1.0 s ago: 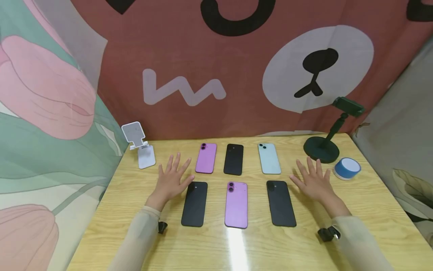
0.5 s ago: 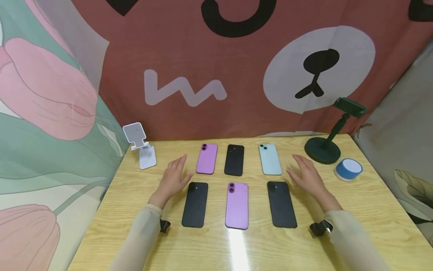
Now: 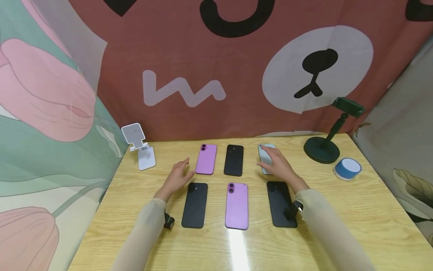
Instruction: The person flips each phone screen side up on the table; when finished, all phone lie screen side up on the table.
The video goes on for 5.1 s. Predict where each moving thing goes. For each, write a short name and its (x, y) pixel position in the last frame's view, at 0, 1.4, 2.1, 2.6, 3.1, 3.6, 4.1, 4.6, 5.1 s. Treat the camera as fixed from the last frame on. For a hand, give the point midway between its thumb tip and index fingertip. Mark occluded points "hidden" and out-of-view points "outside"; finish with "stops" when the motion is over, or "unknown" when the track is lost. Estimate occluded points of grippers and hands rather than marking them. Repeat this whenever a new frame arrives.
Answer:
left hand: (193, 165) (204, 169) (204, 168) (205, 167) (206, 167) (205, 166) (204, 164) stops
right hand: (261, 155) (217, 151) (214, 155) unknown

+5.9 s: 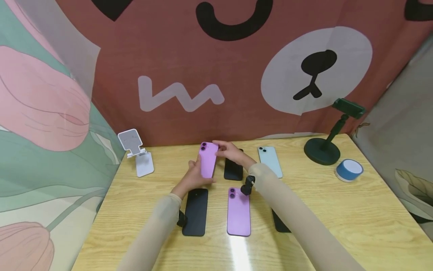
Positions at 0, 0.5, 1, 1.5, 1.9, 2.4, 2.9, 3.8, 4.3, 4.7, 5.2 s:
left hand: (208, 166) (211, 165) (207, 157) (201, 154) (203, 162) (201, 166) (198, 168) stops
right hand: (215, 147) (216, 145) (214, 142) (213, 144) (218, 145) (217, 147) (213, 149) (211, 154) stops

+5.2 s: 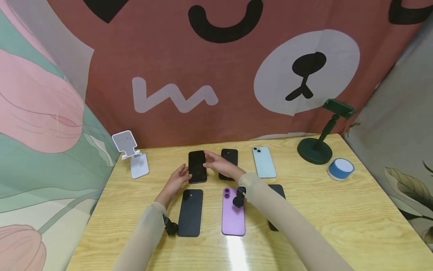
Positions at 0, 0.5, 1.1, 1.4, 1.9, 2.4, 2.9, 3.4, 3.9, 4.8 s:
left hand: (190, 169) (200, 162) (224, 165) (227, 167) (229, 170) (229, 171) (229, 170) (231, 170) stops
right hand: (206, 158) (219, 148) (235, 146) (237, 149) (237, 151) unknown

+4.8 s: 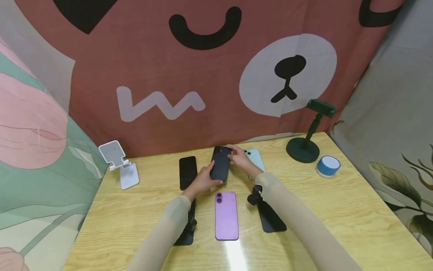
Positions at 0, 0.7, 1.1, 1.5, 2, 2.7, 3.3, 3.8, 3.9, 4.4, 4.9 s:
left hand: (220, 170) (220, 168) (221, 169) (222, 166) (217, 164) (213, 164) (215, 167) (217, 170) stops

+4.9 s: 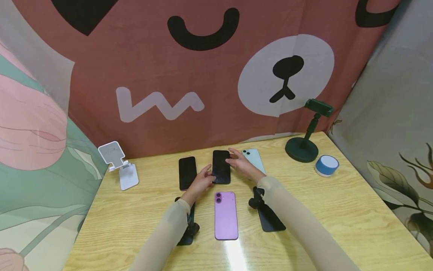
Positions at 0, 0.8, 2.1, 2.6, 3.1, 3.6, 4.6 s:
left hand: (214, 170) (215, 171) (214, 172) (216, 166) (236, 156) (248, 165) (255, 171)
right hand: (229, 155) (228, 158) (227, 160) (238, 152) (254, 144) (260, 147) (256, 150)

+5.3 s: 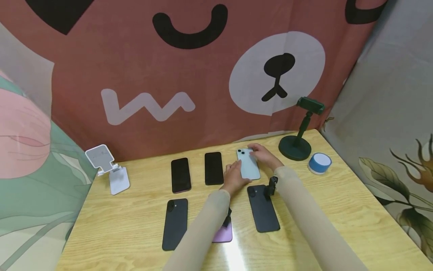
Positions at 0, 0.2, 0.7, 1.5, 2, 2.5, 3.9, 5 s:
light blue phone: (248, 164) (249, 164) (249, 164) (247, 161) (246, 158) (247, 160) (241, 158) (243, 157)
left hand: (248, 170) (248, 170) (249, 170) (246, 169) (249, 165) (252, 167) (251, 161) (240, 152)

